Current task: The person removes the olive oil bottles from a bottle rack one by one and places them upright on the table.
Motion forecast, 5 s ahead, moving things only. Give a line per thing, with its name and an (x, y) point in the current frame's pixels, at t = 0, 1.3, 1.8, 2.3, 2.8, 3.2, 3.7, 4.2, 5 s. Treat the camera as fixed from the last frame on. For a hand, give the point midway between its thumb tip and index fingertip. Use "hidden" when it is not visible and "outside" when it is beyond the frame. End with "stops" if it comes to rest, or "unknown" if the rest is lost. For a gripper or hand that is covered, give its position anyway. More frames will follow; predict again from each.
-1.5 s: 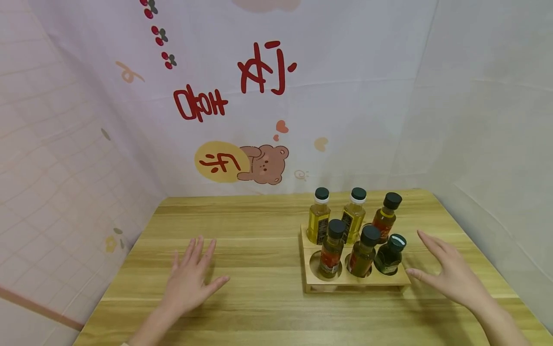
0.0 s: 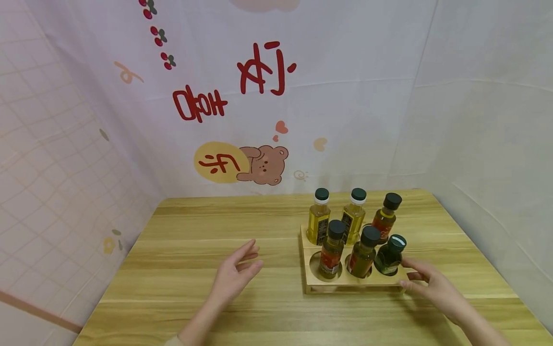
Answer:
olive oil bottle with red label: (331, 251) (331, 251) (331, 251) (331, 252) (305, 226) (260, 221) (227, 219) (218, 216) (209, 215)
left hand: (258, 253) (326, 245) (339, 233) (339, 231) (305, 204) (257, 199) (222, 198) (211, 195) (199, 194)

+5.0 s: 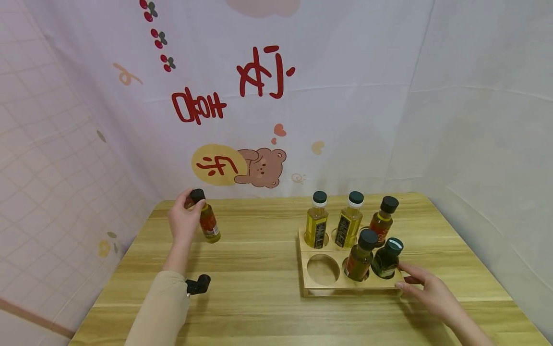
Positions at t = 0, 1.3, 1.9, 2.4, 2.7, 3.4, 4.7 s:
left hand: (197, 196) (221, 244) (268, 258) (301, 257) (322, 252) (363, 247) (374, 237)

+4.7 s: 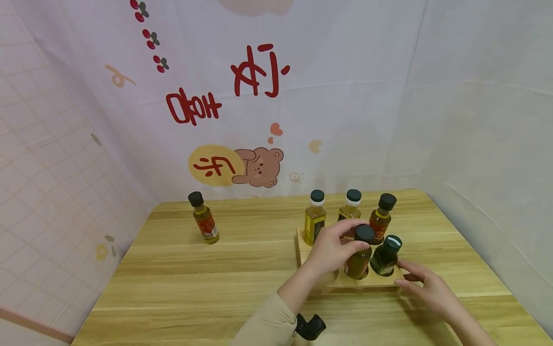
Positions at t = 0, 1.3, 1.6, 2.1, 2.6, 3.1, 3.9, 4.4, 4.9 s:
olive oil bottle with red label: (359, 254) (290, 234) (269, 237) (243, 239) (218, 241) (201, 240) (196, 239) stops
left hand: (372, 236) (291, 212) (269, 214) (239, 216) (212, 218) (192, 217) (186, 217) stops

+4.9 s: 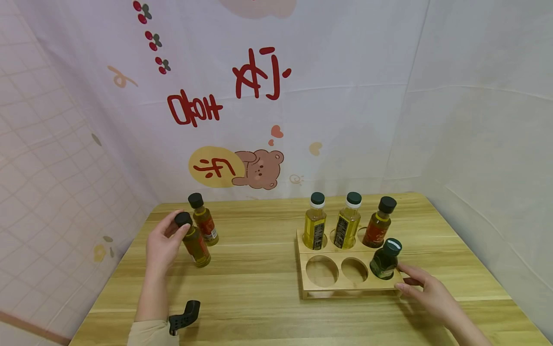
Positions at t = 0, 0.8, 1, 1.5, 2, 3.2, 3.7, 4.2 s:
left hand: (184, 218) (173, 237) (176, 240) (197, 239) (233, 241) (298, 225) (329, 230) (366, 240)

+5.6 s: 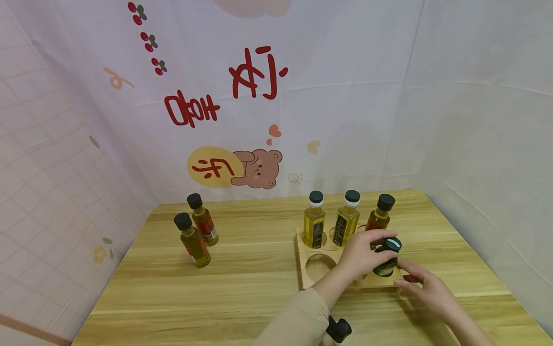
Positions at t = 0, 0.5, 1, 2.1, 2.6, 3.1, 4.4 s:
dark green olive oil bottle: (386, 258) (385, 257) (383, 249) (331, 252) (304, 246) (283, 249) (221, 266)
left hand: (400, 245) (398, 244) (395, 232) (340, 231) (309, 225) (287, 230) (217, 248)

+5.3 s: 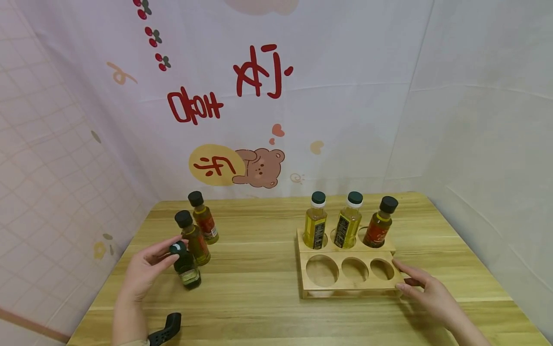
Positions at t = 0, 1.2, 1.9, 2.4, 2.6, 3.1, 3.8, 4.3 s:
left hand: (177, 248) (174, 252) (162, 255) (152, 255) (152, 253) (182, 244) (244, 238) (278, 233)

